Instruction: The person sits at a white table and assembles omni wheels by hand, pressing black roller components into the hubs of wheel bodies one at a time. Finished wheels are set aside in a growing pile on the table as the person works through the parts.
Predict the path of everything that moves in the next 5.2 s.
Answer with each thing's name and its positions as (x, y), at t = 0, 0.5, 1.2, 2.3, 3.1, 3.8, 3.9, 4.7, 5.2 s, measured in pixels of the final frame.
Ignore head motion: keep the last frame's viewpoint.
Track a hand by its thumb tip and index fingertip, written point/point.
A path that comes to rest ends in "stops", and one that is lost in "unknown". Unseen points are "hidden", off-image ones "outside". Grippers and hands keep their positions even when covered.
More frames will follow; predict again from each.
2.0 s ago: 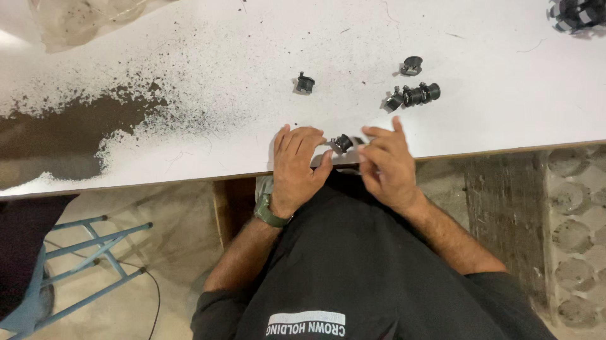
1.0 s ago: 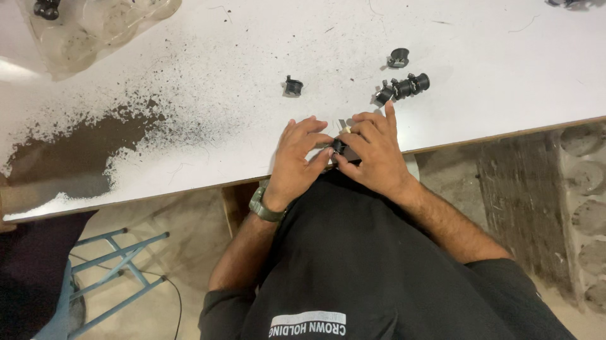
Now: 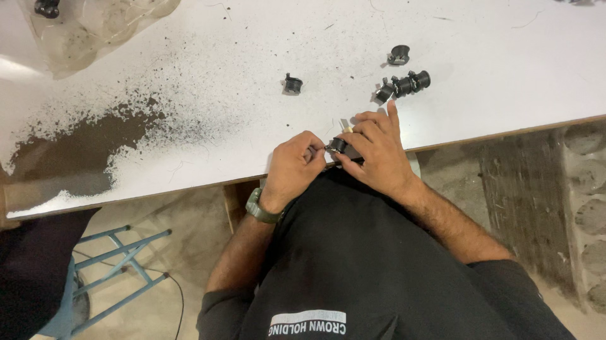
small black plastic bobbin: (337, 145) (337, 149) (372, 105) (373, 101) stops
small black plastic bobbin: (293, 85) (293, 85) (293, 85) (334, 149) stops
small blade with taped handle: (347, 127) (355, 167) (382, 117) (345, 132) (348, 132) (352, 164) (353, 164) (350, 166) (348, 167)
left hand: (321, 151)/(319, 150) (329, 156)/(324, 155) (311, 125)/(304, 101) (317, 161)/(330, 134) (319, 162)/(321, 152) (327, 158)/(326, 150) stops
right hand: (337, 156)/(342, 138) (347, 164)/(347, 156) (382, 121)/(384, 114) (335, 160)/(341, 139) (335, 158)/(342, 142) (345, 164)/(346, 156) (347, 162)/(348, 155) (345, 163)/(346, 160) (344, 162)/(343, 162)

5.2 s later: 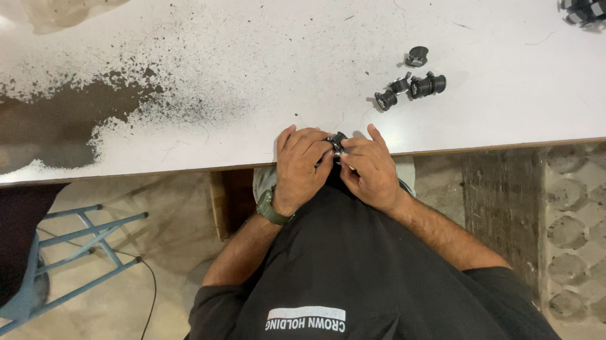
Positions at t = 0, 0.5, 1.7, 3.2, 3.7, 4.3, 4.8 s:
small black plastic bobbin: (418, 57) (418, 57) (418, 57) (418, 57) (418, 57) (418, 57) outside
pair of black plastic bobbins: (428, 86) (428, 86) (428, 86) (428, 86) (428, 86) (424, 90) outside
small blade with taped handle: (348, 164) (362, 125) (350, 129) (351, 163) (349, 165) (476, 109) (464, 114)
left hand: (329, 154)/(329, 147) (326, 152)/(324, 122) (323, 147)/(323, 138) (327, 153)/(323, 152) (328, 154)/(325, 153) (401, 154)/(414, 107) outside
right hand: (345, 159)/(345, 159) (353, 151)/(355, 135) (339, 152)/(347, 139) (345, 163)/(348, 155) (346, 162)/(345, 159) (472, 112)/(485, 106) (458, 115)/(468, 113)

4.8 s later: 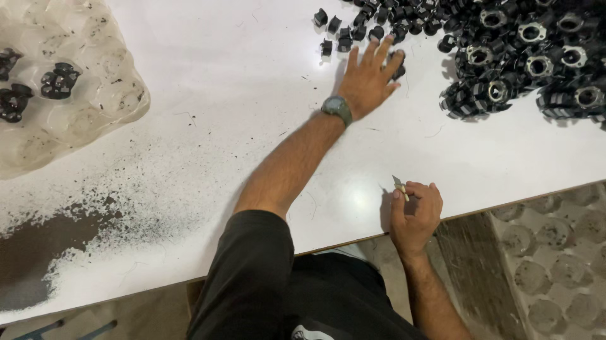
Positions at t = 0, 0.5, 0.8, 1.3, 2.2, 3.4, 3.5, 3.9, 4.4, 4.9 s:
small blade with taped handle: (401, 189) (403, 173) (370, 151) (304, 217) (274, 197) (340, 196) (340, 197) (416, 110) (185, 165) (231, 178)
clear plastic tray with black parts: (57, 80) (57, 80) (57, 80) (50, 98) (8, 134) stops
left hand: (404, 82)/(405, 45) (321, 223)/(328, 191) (185, 227)/(177, 212) (130, 113)/(94, 102) (228, 250)/(219, 217) (261, 167)/(260, 132) (267, 220)/(269, 181) (168, 337)/(165, 293) outside/(135, 314) (274, 284)/(276, 264)
right hand: (397, 190)/(405, 188) (403, 182)/(409, 179) (372, 159)/(378, 156) (308, 223)/(309, 216) (276, 201)/(276, 192) (339, 203)/(339, 198) (340, 203)/(339, 198) (416, 111)/(423, 110) (187, 162)/(182, 162) (235, 184)/(238, 180)

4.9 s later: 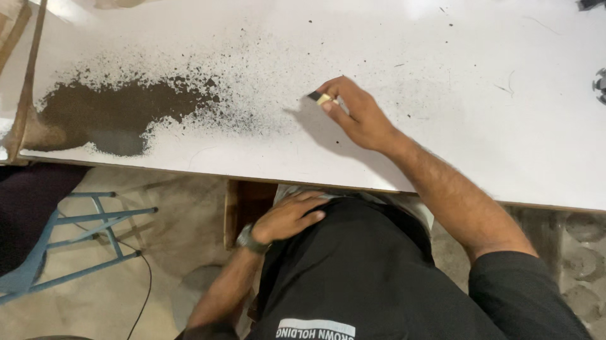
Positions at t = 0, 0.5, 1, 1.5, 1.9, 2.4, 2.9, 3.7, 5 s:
small blade with taped handle: (322, 98) (396, 136) (418, 138) (418, 138) (420, 141) (430, 149) (386, 145) (377, 154) (386, 175)
black spoked wheel with metal hub: hidden hidden (112, 106) (112, 106) (112, 106) (351, 132) (376, 160) (373, 149) (377, 153)
left hand: (323, 216)/(328, 199) (277, 216)/(263, 219) (405, 215)/(404, 188) (273, 132)/(254, 107) (240, 122)/(173, 87) (336, 154)/(347, 96) (366, 184)/(345, 163) (341, 179)/(342, 163) (355, 168)/(356, 161)
right hand: (326, 104)/(327, 103) (397, 141)/(403, 137) (371, 191)/(352, 165) (405, 155)/(416, 139) (421, 150)/(433, 140) (422, 160)/(434, 152) (380, 157)/(388, 145) (369, 163)/(377, 154) (372, 178)/(378, 170)

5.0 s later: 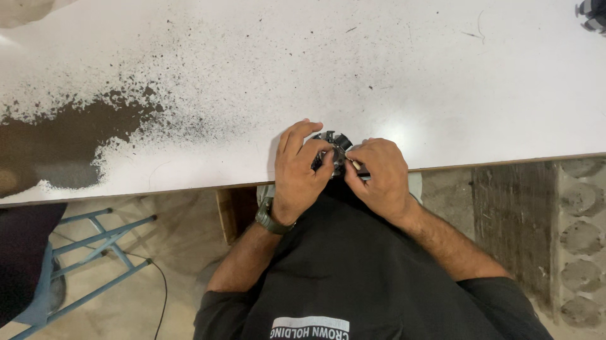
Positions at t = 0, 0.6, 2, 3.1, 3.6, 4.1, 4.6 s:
small blade with taped handle: (355, 164) (354, 163) (356, 154) (358, 151) (358, 152) (355, 161) (356, 162)
left hand: (329, 154)/(328, 147) (333, 153)/(329, 151) (325, 150)/(319, 136) (323, 141)/(322, 134) (320, 150)/(323, 141) (325, 149)/(326, 138) (321, 154)/(320, 148)

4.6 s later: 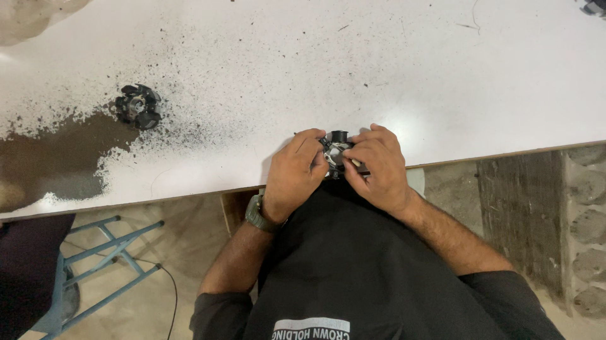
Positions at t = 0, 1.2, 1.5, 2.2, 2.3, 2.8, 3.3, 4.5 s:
small blade with taped handle: (354, 161) (436, 82) (387, 132) (354, 163) (354, 164) (351, 162) (353, 163) (356, 152)
black spoked wheel with metal hub: (335, 155) (423, 89) stops
black spoked wheel with metal hub: (137, 107) (219, 114) (317, 151) (328, 155) stops
left hand: (320, 154)/(319, 149) (252, 127)/(206, 67) (346, 168)/(292, 114) (332, 158)/(327, 152) (332, 157)/(328, 151) (334, 160)/(332, 153) (331, 156)/(326, 155) (317, 149)/(317, 140)
right hand: (344, 159)/(347, 152) (433, 87)/(439, 83) (389, 137)/(397, 130) (347, 161)/(348, 153) (346, 162)/(347, 154) (346, 161)/(346, 152) (346, 163)/(347, 154) (348, 152)/(351, 147)

